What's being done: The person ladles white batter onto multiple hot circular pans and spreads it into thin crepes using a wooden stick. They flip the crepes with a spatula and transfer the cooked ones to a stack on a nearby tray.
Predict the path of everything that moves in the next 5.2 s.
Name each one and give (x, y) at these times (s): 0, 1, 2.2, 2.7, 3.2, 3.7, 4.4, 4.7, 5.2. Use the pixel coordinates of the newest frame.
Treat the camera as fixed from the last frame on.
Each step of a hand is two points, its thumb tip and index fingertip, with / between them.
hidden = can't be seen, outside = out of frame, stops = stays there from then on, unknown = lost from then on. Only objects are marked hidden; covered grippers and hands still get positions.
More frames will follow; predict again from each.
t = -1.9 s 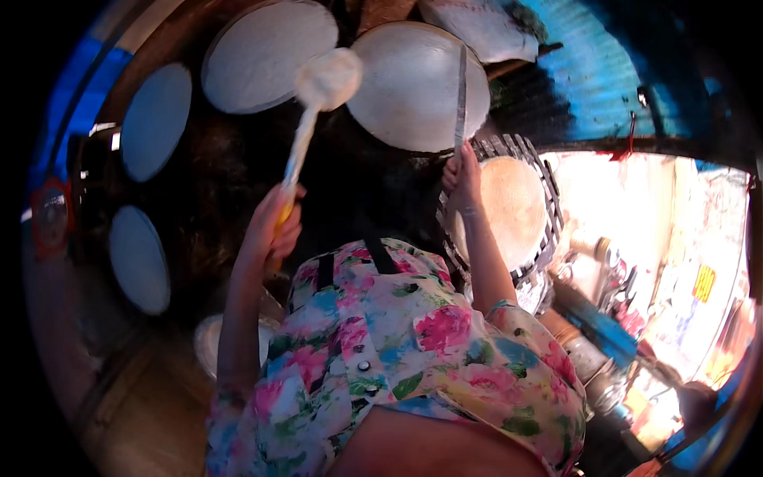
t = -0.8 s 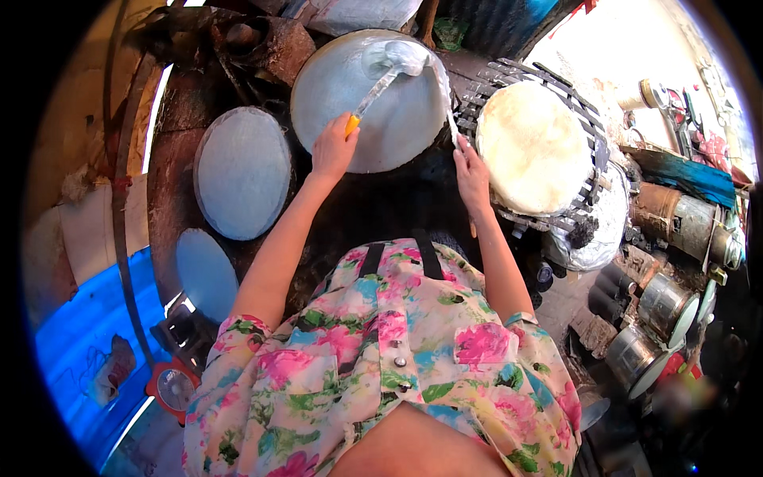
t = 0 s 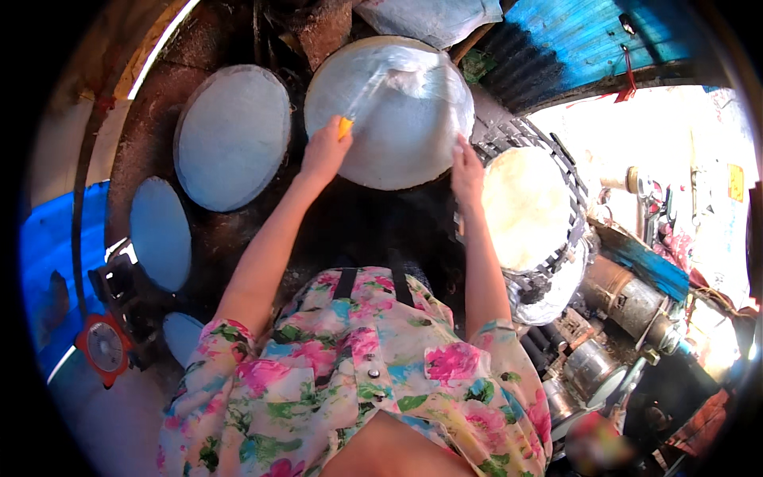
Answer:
metal ladle with yellow handle: (372, 86) (310, 123) (340, 164) (321, 157) (342, 194) (311, 204) (245, 233) (251, 253) (227, 249)
long spatula with wooden handle: (455, 129) (416, 132) (410, 114) (424, 90) (387, 130) (411, 130) (349, 190) (371, 189) (361, 192)
left hand: (347, 134)/(337, 124) (306, 181)/(296, 174) (335, 229)/(324, 223) (331, 219)/(320, 216) (342, 257)/(331, 255) (318, 277)/(315, 272) (286, 283)/(287, 291) (288, 300)/(294, 306) (297, 317)/(304, 316)
right hand: (446, 146)/(449, 132) (421, 160)/(424, 143) (450, 127)/(438, 115) (459, 116)/(447, 104) (443, 123)/(427, 113) (414, 172)/(413, 144) (354, 203)/(355, 185) (373, 204)/(373, 187) (380, 209)/(379, 196)

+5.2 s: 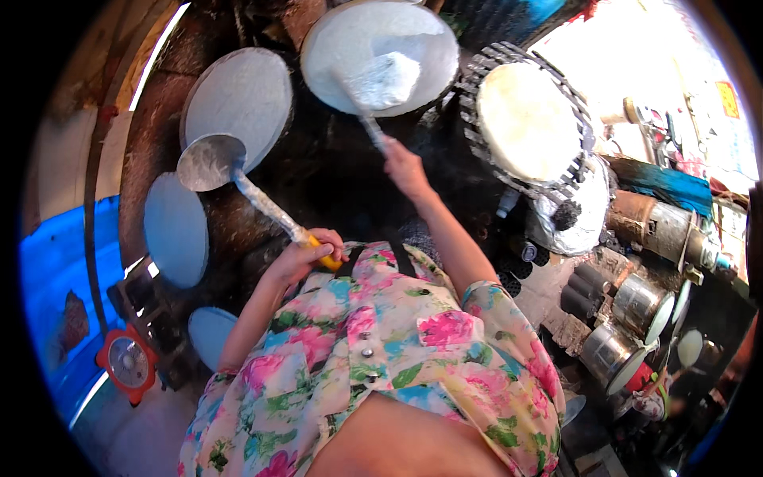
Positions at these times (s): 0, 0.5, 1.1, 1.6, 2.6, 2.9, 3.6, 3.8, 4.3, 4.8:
metal ladle with yellow handle: (248, 188) (248, 194) (275, 166) (355, 127) (351, 74) (351, 55) (309, 133) (300, 208) (332, 348) (373, 399)
long spatula with wooden handle: (373, 131) (429, 100) (452, 69) (409, 89) (395, 104) (414, 124) (414, 83) (408, 99) (432, 62) (340, 225)
left hand: (331, 249)/(338, 251) (343, 251)/(350, 256) (357, 228)/(361, 217) (346, 179)/(358, 183) (355, 98)/(365, 105) (329, 85)/(357, 81) (322, 197)/(342, 180) (327, 264)/(342, 246) (376, 372)/(376, 357) (404, 399)/(399, 386)
right hand: (396, 141)/(391, 132) (436, 134)/(440, 113) (446, 87)/(448, 79) (423, 112)/(427, 100) (402, 125)/(402, 110) (436, 157)/(439, 136) (443, 107)/(437, 93) (442, 113)/(430, 104) (447, 80)/(441, 71) (379, 223)/(357, 211)

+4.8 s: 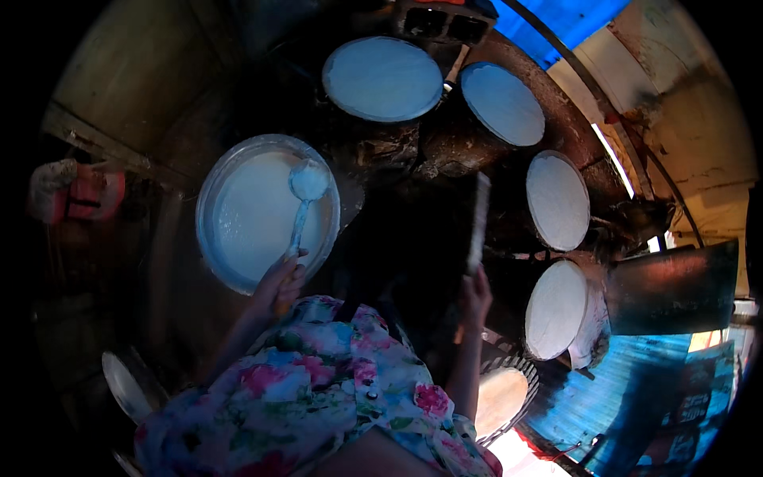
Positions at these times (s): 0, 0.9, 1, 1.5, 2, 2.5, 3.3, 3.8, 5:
metal ladle with yellow handle: (302, 215) (277, 214) (270, 217) (264, 234) (256, 234) (255, 226) (257, 223) (267, 216) (280, 198)
long spatula with wooden handle: (475, 253) (279, 250) (275, 251) (275, 270) (271, 265) (267, 256) (265, 258) (276, 254) (290, 240)
left hand: (293, 256)/(306, 252) (273, 249)/(280, 244) (271, 249)/(279, 244) (274, 270)/(280, 262) (275, 270)/(278, 263) (269, 256)/(272, 252) (259, 256)/(267, 250) (265, 250)/(276, 239) (281, 239)/(291, 228)
right hand: (468, 285)/(479, 270) (595, 229)/(593, 214) (579, 236)/(579, 224) (562, 230)/(562, 221) (551, 205)/(552, 199) (546, 210)/(547, 206) (568, 200)/(570, 195) (519, 121)/(524, 120) (483, 125)/(485, 112)

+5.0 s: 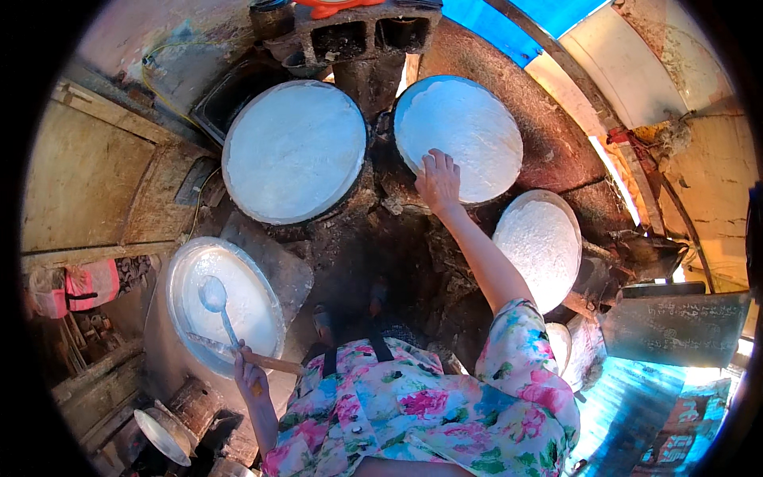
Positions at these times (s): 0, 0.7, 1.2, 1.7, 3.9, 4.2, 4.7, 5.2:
metal ladle with yellow handle: (224, 317) (231, 319) (228, 323) (231, 320) (487, 148) (495, 128) (398, 138) (231, 273)
long spatula with wooden handle: (242, 354) (248, 354) (247, 357) (248, 354) (485, 188) (491, 218) (493, 183) (497, 184)
left hand: (235, 356)/(241, 342) (236, 353)/(243, 340) (236, 358)/(242, 345) (238, 356)/(245, 344) (486, 172)/(482, 174) (470, 145)/(487, 150) (360, 193)/(390, 187) (239, 332)/(252, 315)
right hand: (429, 175)/(430, 159) (465, 199)/(502, 193) (451, 170)/(454, 166) (450, 148)/(449, 143) (475, 216)/(484, 205) (485, 248)/(494, 233) (482, 200)/(493, 191) (485, 195)/(493, 185)

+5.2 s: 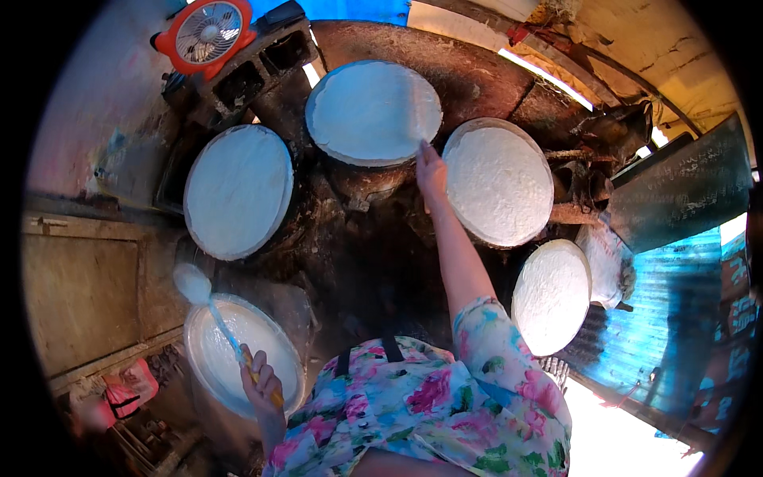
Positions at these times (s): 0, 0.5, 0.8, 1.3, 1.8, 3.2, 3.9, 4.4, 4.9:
metal ladle with yellow handle: (216, 314) (239, 351) (237, 351) (240, 355) (237, 353) (233, 357) (235, 352) (229, 360) (233, 341)
long spatula with wooden handle: (421, 137) (417, 154) (414, 121) (410, 152) (375, 193) (334, 141) (366, 136) (394, 71) hidden
thin round white crepe: (373, 113) (373, 113) (373, 113) (373, 113) (373, 113) (370, 113) (366, 112) (374, 61) (580, 209)
left hand: (241, 363)/(246, 343) (257, 385)/(261, 372) (253, 385)/(259, 371) (257, 387)/(261, 377) (256, 382)/(259, 372) (253, 386)/(255, 377) (251, 382)/(255, 371) (248, 387)/(251, 378) (242, 358)/(248, 353)
right hand: (414, 152)/(419, 140) (411, 170)/(417, 158) (413, 135)/(417, 126) (413, 173)/(418, 160) (397, 219)/(392, 207) (357, 161)/(360, 150) (391, 160)/(390, 143) (424, 93)/(424, 90) (661, 218)/(660, 212)

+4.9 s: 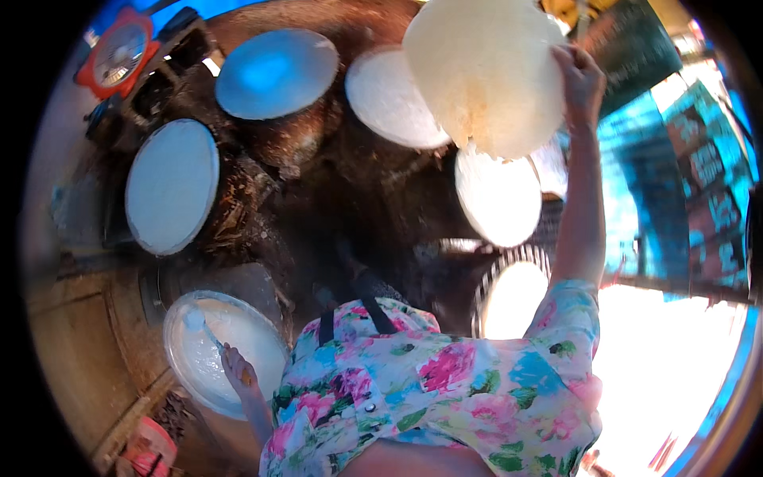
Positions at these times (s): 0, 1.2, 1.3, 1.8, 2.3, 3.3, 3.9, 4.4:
metal ladle with yellow handle: (210, 335) (214, 349) (215, 351) (224, 343) (228, 346) (242, 335) (247, 335) (254, 337)
long spatula with wooden handle: hidden (541, 313) (505, 269) (342, 88) (312, 62) (436, 212) (432, 207) (383, 175)
thin round white crepe: (486, 74) (520, 300) stops
left hand: (224, 351)/(227, 343) (229, 361)/(231, 355) (232, 366)/(234, 360) (252, 367)/(252, 359) (254, 366)/(256, 356) (246, 350)/(250, 342) (254, 351)/(260, 342) (265, 354)/(269, 352)
right hand: (567, 56)/(566, 55) (525, 314)/(525, 310) (507, 261)/(505, 253) (333, 97)/(335, 92) (308, 65)/(307, 61) (450, 226)/(438, 215) (446, 220)/(434, 208) (393, 179)/(382, 170)

